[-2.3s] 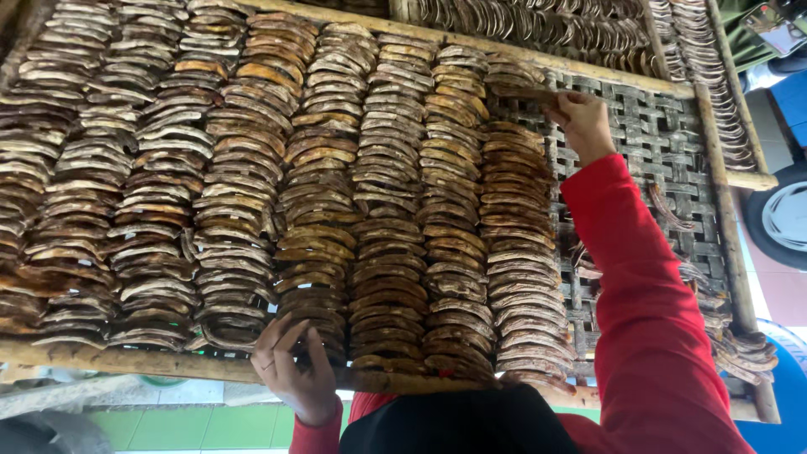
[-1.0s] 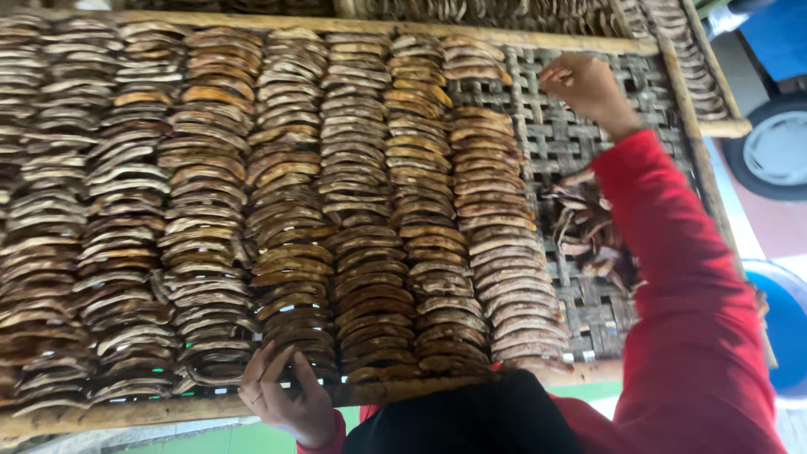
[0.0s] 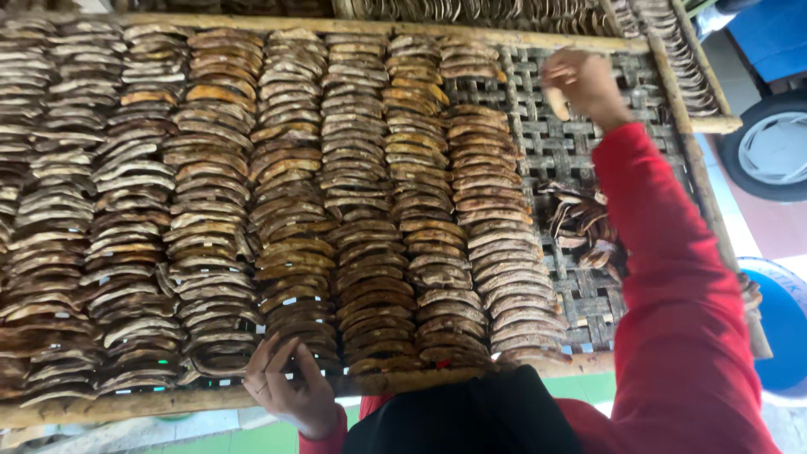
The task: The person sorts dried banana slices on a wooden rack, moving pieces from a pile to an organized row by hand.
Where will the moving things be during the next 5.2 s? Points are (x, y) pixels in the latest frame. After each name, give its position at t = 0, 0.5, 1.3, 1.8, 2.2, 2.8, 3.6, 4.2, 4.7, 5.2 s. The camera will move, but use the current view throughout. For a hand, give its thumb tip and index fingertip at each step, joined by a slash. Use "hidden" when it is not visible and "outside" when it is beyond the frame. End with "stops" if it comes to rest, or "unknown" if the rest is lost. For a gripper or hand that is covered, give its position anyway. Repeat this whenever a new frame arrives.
curved tan banana slice: (556, 101) (514, 100) (471, 80) stops
thin dried banana slice: (641, 169) (641, 169) (641, 169) (634, 160) (627, 153) (542, 118) (528, 99) (482, 107) (475, 108) (475, 108)
pale curved banana slice: hidden hidden hidden hidden hidden hidden hidden hidden (567, 189) (574, 160)
right hand: (549, 83)/(549, 71) (540, 114)/(543, 102) (497, 81)/(506, 73) (560, 68)/(559, 63) (620, 149)/(625, 137) (547, 101)/(557, 89) (555, 99)/(564, 90) (501, 97)/(512, 85) (567, 158)/(558, 146) (557, 170)/(552, 154)

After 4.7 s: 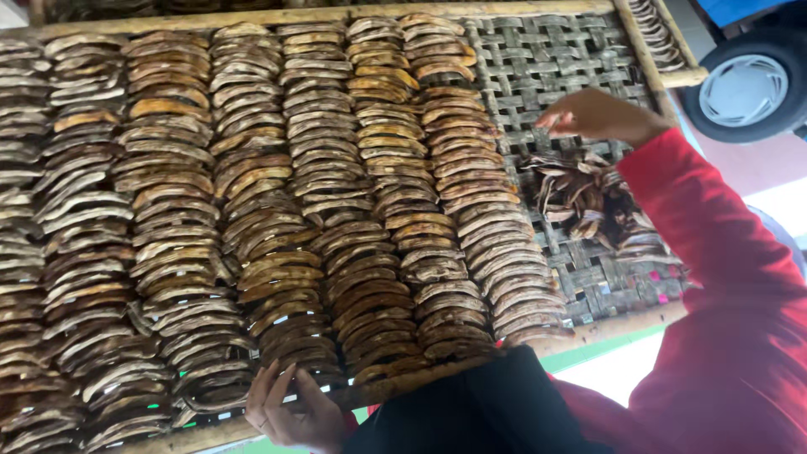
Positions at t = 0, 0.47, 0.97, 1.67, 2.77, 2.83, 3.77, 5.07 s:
pale curved banana slice: (550, 164) (553, 135) (532, 130) (454, 77) (450, 76) (450, 76) hidden hidden
small dried banana slice: hidden hidden hidden hidden (516, 118) (515, 115) (457, 75) hidden
left hand: (306, 358)/(297, 358) (308, 359)/(299, 360) (313, 357)/(302, 358) (318, 359)/(311, 359) (315, 360)/(305, 361) (316, 360)/(306, 361) (318, 361)/(308, 362) (461, 359)/(451, 360)
right hand: (547, 133)/(536, 122) (538, 146)/(531, 131) (571, 83)/(560, 69) (476, 75)/(481, 68) (519, 131)/(520, 117) (519, 130)/(521, 115) (476, 78)/(483, 73) (640, 233)/(642, 221)

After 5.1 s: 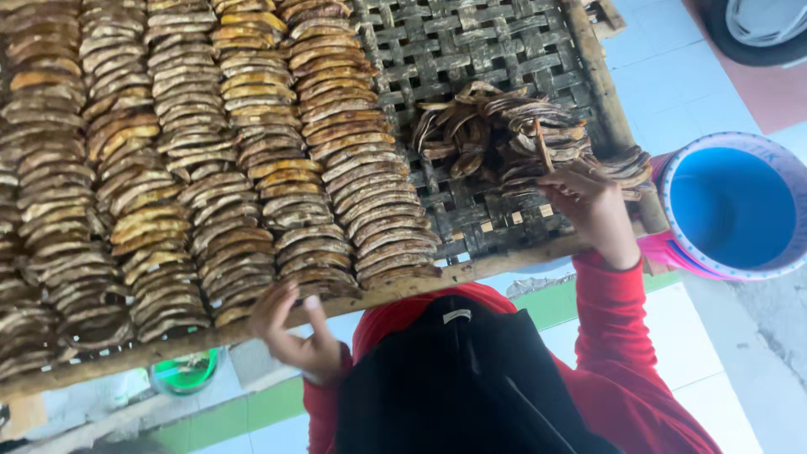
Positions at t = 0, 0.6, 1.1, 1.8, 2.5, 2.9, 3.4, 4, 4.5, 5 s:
narrow brown banana slice: (542, 146) (577, 184) (482, 231) (485, 238) stops
dark curved banana slice: hidden hidden hidden hidden (561, 204) (482, 215) (483, 232) stops
long brown banana slice: hidden hidden hidden hidden hidden hidden hidden (542, 142) (578, 132) (498, 204)
left hand: (308, 295)/(292, 293) (445, 280)/(437, 269) (444, 264)/(436, 249) (455, 248)/(458, 234) (452, 244)/(452, 235) (447, 239)/(449, 224) (453, 244)/(456, 229) (453, 247)/(455, 235) (442, 234)/(442, 223) (468, 221)/(457, 189)
right hand: (541, 194)/(542, 181) (576, 171)/(575, 164) (533, 243)/(527, 238) (519, 248)/(512, 223) (541, 208)/(546, 198) (503, 208)/(504, 198) (502, 223)/(501, 213) (538, 156)/(533, 133) (598, 111)/(605, 108) (526, 177)/(539, 173)

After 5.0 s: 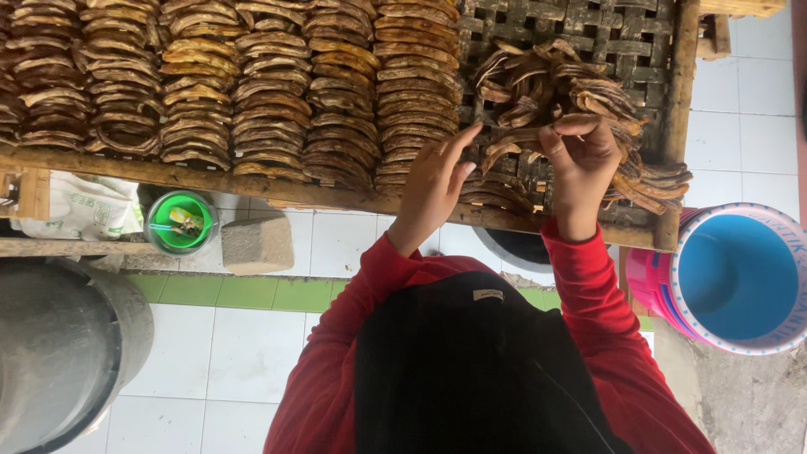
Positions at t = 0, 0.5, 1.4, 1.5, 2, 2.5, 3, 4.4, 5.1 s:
long brown banana slice: (507, 146) (501, 147) (484, 170) stops
orange-brown banana slice: (514, 134) (460, 141) (446, 149) (451, 149) (490, 149) (482, 150) stops
arched dried banana slice: hidden hidden hidden hidden hidden hidden hidden (469, 120) (475, 137)
left hand: (476, 163)/(473, 125) (453, 144)/(441, 116) (431, 156)/(426, 142) (438, 157)/(433, 143) (476, 146)/(470, 134) (456, 151)/(465, 138) (429, 174)/(431, 164) (440, 139)/(438, 119) (446, 152)/(450, 136)
right hand: (547, 131)/(562, 129) (532, 146)/(544, 130) (516, 179)/(513, 165) (519, 177)/(514, 164) (517, 158)/(522, 140) (518, 160)/(511, 143) (535, 161)/(526, 125) (518, 133)/(507, 126) (522, 166)/(515, 156)

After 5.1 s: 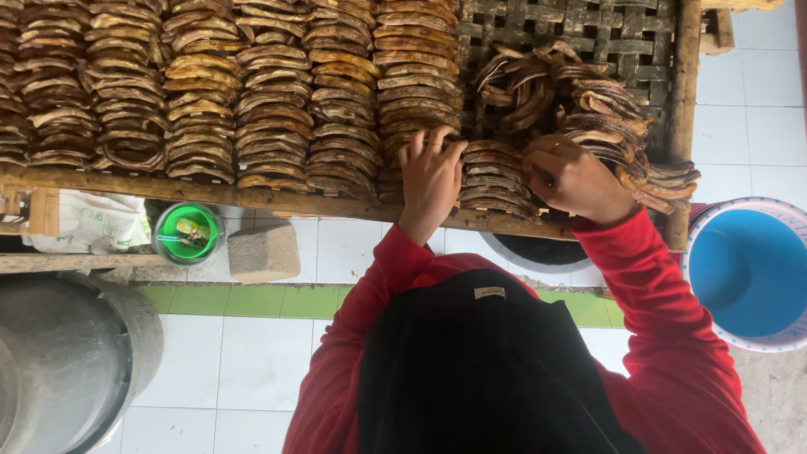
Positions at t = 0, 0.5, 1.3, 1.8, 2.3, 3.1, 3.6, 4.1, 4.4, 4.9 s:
bunch of dried banana slices: hidden hidden (568, 63) outside (581, 17) (579, 45) outside outside outside outside
golden curved banana slice: hidden hidden hidden hidden hidden (429, 128) (404, 150) (398, 153) (403, 148) (441, 75)
left hand: (457, 162)/(461, 145) (456, 160)/(463, 142) (459, 158)/(465, 143) (460, 158)/(465, 144) (484, 150)/(458, 105) (423, 156)/(417, 143) (406, 180)/(400, 171) (404, 187)/(397, 176) (409, 182)/(402, 171) (425, 122)/(448, 108)
right hand: (535, 174)/(528, 164) (515, 127)/(498, 104) (597, 37)/(591, 36) outside outside (640, 19)/(651, 8) unknown

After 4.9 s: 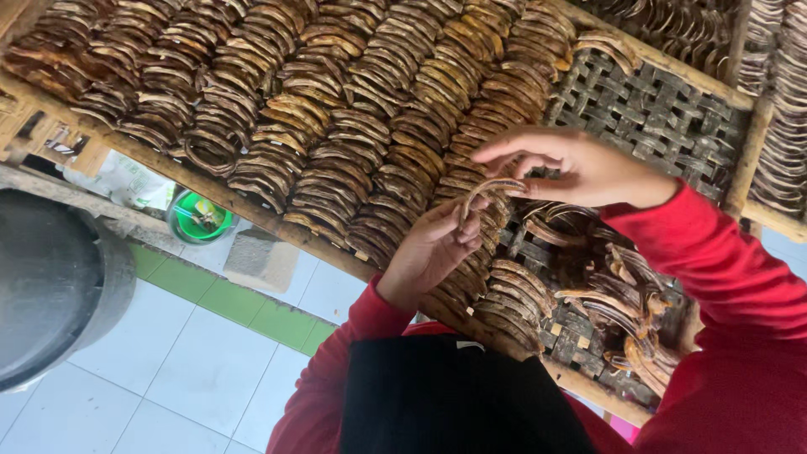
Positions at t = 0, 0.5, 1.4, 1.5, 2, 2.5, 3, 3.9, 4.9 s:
golden curved banana slice: (488, 188) (498, 192) (601, 54) (596, 53) (592, 65) (597, 60) stops
dark thin banana slice: hidden hidden hidden hidden hidden (565, 192) (549, 209) (601, 122) (612, 116)
left hand: (459, 211)/(483, 206) (496, 223)/(472, 190) (414, 241)/(408, 226) (411, 248)/(406, 235) (388, 250)/(386, 243) (386, 243)/(384, 235) (386, 246)/(383, 239) stops
right hand: (515, 187)/(485, 150) (518, 173)/(501, 159) (620, 61)/(627, 62) (620, 53)/(627, 47) (605, 78)/(618, 73) (630, 57)/(643, 46) (558, 195)/(558, 185) (629, 128)/(639, 122) (649, 95)/(650, 94)

